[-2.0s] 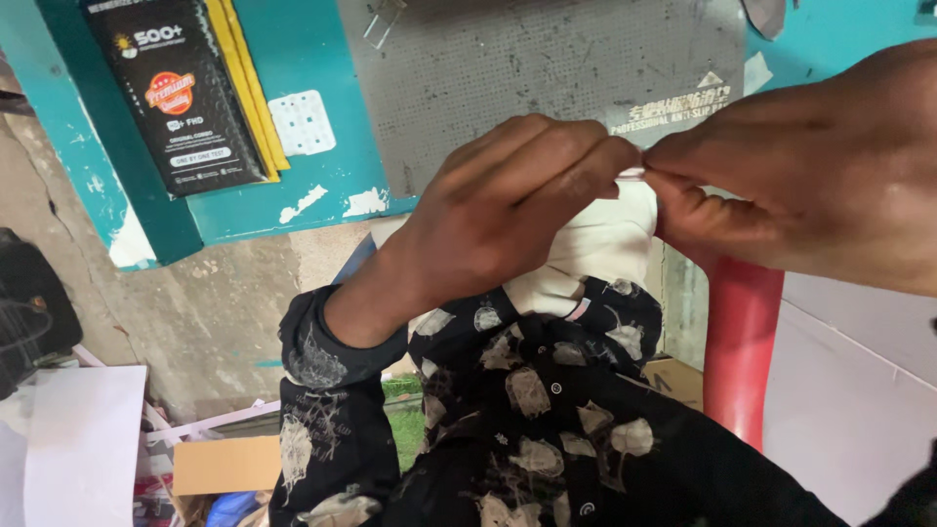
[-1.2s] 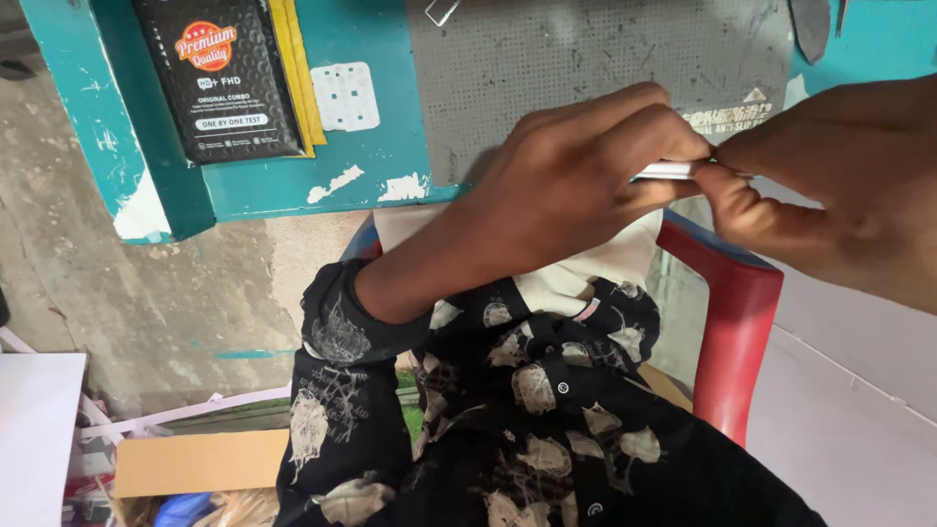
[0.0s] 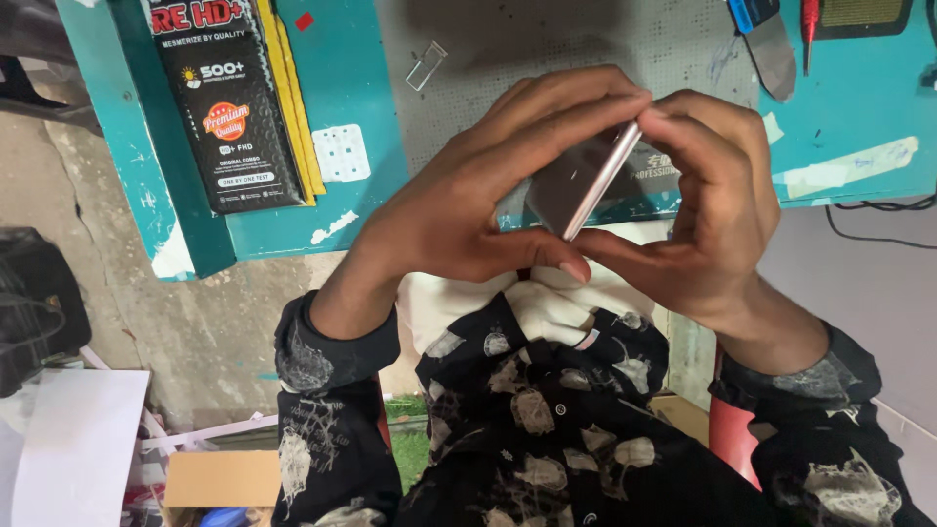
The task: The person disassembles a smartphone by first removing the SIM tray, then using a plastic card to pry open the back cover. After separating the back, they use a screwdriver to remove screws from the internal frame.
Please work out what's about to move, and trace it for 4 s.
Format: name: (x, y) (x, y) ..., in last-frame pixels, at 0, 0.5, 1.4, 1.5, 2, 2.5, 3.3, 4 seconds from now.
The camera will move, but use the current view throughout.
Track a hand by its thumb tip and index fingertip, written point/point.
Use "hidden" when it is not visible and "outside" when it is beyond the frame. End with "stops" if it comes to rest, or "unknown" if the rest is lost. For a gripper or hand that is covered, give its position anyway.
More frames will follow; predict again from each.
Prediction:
smartphone body: (606, 180) (610, 192) (615, 180) (618, 180) (631, 151) (647, 165) (709, 118) (707, 118)
rose-gold phone back cover: (581, 180) (583, 184) (579, 175) (571, 170) (522, 114) (495, 110) (374, 63) hidden
left hand: (573, 292)/(615, 123) (586, 292)/(628, 118) (552, 272)/(594, 119) (554, 273)/(592, 117) (511, 206)/(503, 57) (477, 183)/(454, 48) (390, 96)/(253, 21) (416, 87)/(393, 44)
right hand: (552, 235)/(655, 114) (557, 240)/(666, 128) (556, 229)/(640, 127) (557, 231)/(646, 128) (604, 213)/(720, 95) (621, 229)/(730, 119) (662, 179)/(760, 51) (664, 178)/(781, 46)

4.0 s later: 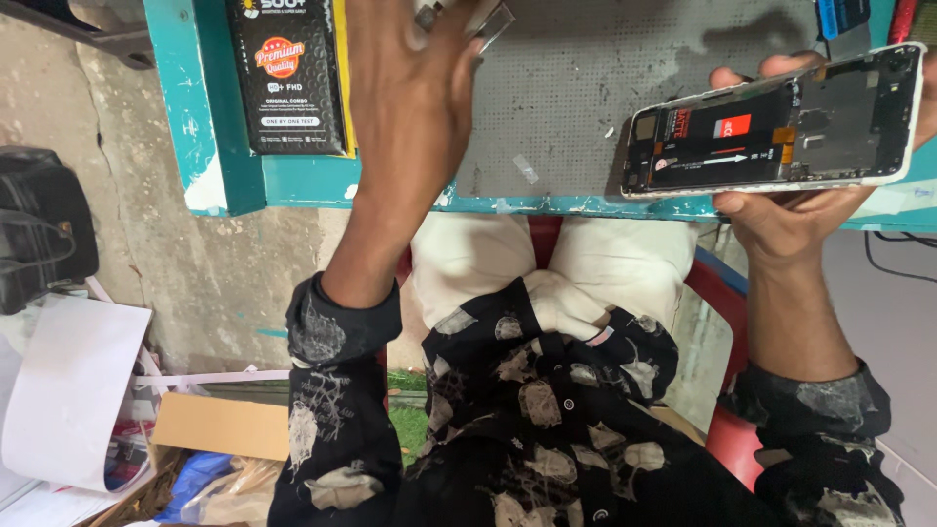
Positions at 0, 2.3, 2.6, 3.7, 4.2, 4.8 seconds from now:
smartphone body: (770, 126) (740, 110) (675, 119) (628, 109) (630, 112) (635, 106)
rose-gold phone back cover: hidden hidden (485, 37) (463, 29) stops
SIM tray: (493, 26) hidden hidden (455, 26) stops
right hand: (715, 183)/(862, 59) (832, 94)/(745, 72) (744, 78)/(698, 79) (645, 191)/(718, 28) (653, 160)/(712, 44) (813, 2)/outside

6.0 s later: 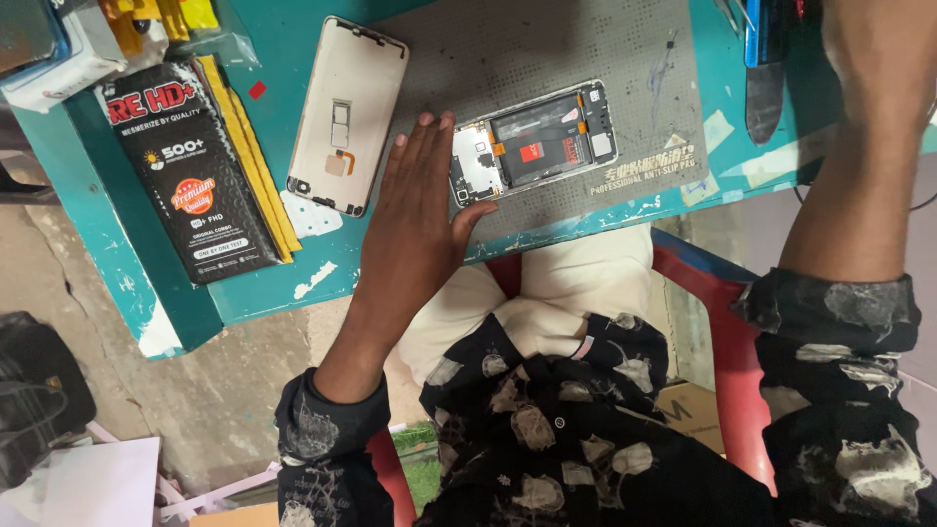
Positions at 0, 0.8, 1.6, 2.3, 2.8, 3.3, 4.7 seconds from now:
red screwdriver: hidden (729, 62) (588, 99) (523, 143) (521, 148) (520, 158) (509, 165)
right hand: outside (764, 25)/(749, 35) (579, 110)/outside (515, 158)/(538, 130) (514, 160)/(529, 139) (525, 154)/(529, 140) (507, 164)/(505, 153)

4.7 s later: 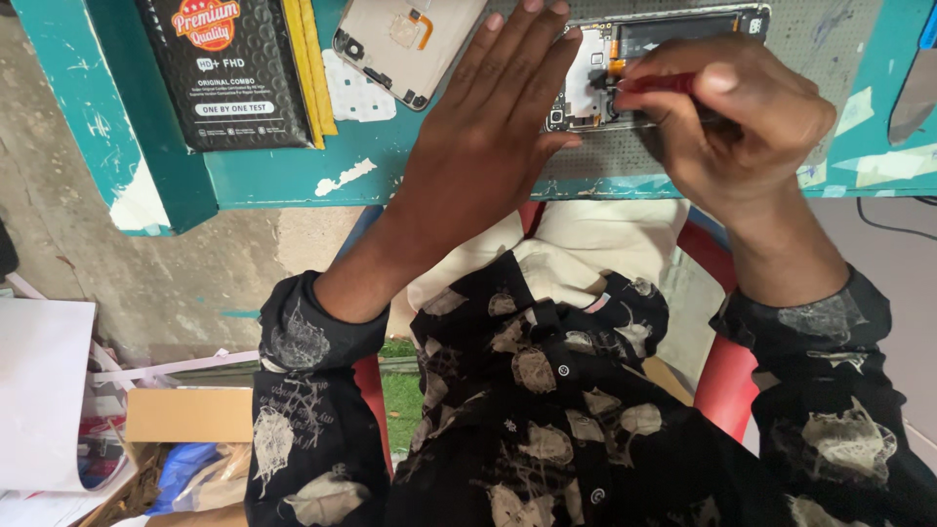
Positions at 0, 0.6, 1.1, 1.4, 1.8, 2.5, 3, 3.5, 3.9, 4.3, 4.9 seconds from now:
red screwdriver: (662, 83) (676, 80) (671, 69) (675, 63) (676, 63) (690, 61) (695, 63) (683, 49) (677, 59) (683, 43) (695, 40)
left hand: (572, 146)/(569, 31) (577, 142)/(569, 31) (575, 141)/(574, 32) (574, 140)/(572, 37) (573, 143)/(571, 42) (585, 135)/(591, 35) (582, 135)/(592, 38) (578, 103)/(593, 48) (577, 82)/(608, 60) (582, 79)/(611, 54) (587, 77)/(610, 64)
right hand: (637, 85)/(708, 61) (645, 81)/(731, 54) (647, 72)/(728, 41) (634, 76)/(753, 23) (640, 83)/(741, 35) (646, 89)/(757, 46) (648, 75)/(779, 30) (648, 74)/(768, 18) (634, 88)/(750, 38) (636, 72)/(761, 11) (641, 75)/(773, 5)

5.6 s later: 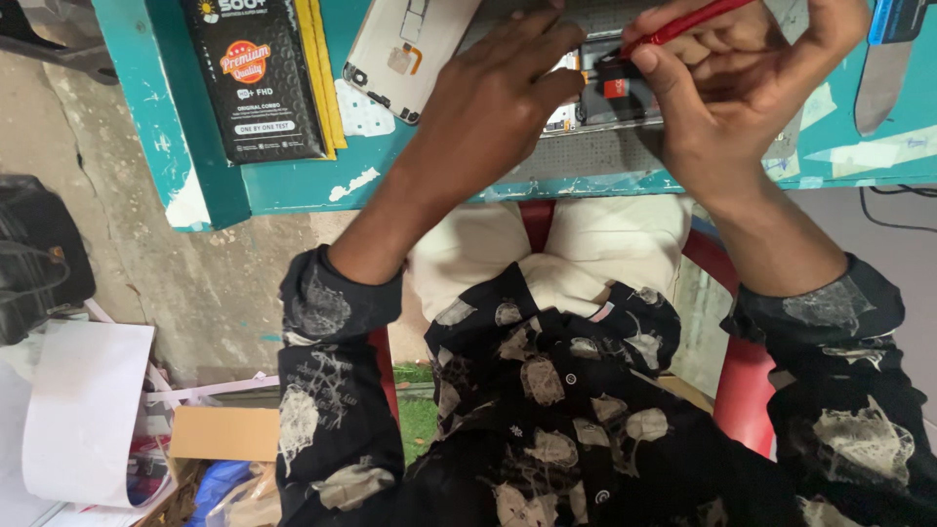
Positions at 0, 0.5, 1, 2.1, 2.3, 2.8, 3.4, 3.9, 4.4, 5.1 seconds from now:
red screwdriver: (685, 23) (640, 106) (632, 107) (629, 114) (628, 114) (599, 128) (603, 132) (609, 119) stops
left hand: (560, 93)/(567, 87) (555, 93)/(553, 74) (554, 96)/(551, 82) (524, 119)/(532, 85) stops
right hand: (639, 51)/outside (605, 135)/(685, 69) (599, 131)/(662, 78) (599, 135)/(662, 95) (601, 134)/(663, 95) (573, 139)/(615, 120) (585, 149)/(639, 124) (588, 129)/(644, 99) (599, 132)/(634, 92) (605, 121)/(636, 91)

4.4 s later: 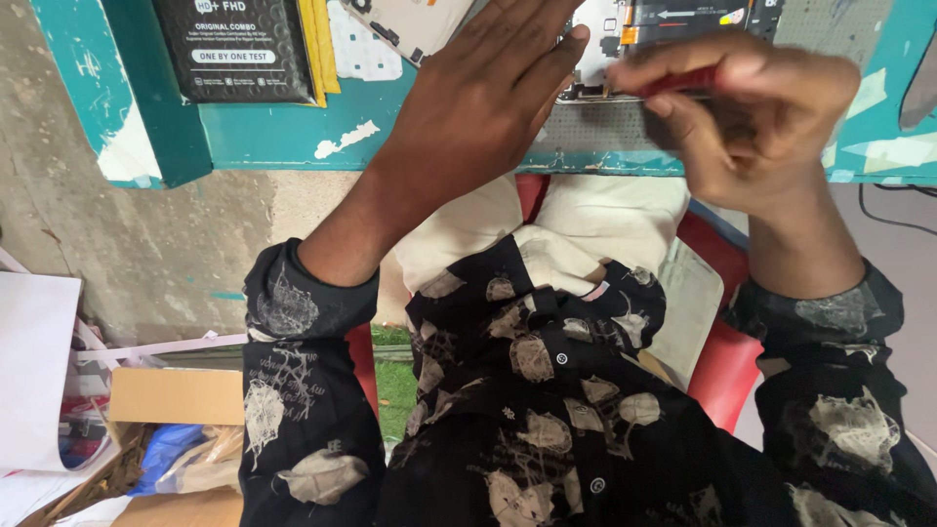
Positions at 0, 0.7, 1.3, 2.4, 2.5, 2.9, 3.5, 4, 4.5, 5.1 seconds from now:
red screwdriver: (676, 82) (672, 81) (684, 68) (678, 78) (683, 79) (675, 84) (671, 84) (701, 58) (689, 62) (690, 65)
left hand: (550, 80)/(566, 39) (550, 77)/(570, 31) (560, 82)/(578, 38) (594, 101)/(596, 94) (596, 100)/(602, 89) (600, 98)/(600, 94) (596, 102)/(597, 90) (600, 102)/(606, 78) stops
right hand: (645, 103)/(725, 59) (654, 91)/(727, 59) (642, 92)/(759, 33) (640, 92)/(737, 56) (640, 96)/(722, 62) (632, 114)/(729, 67) (651, 93)/(729, 60) (640, 102)/(774, 25) (655, 83)/(763, 23) (644, 92)/(764, 30)

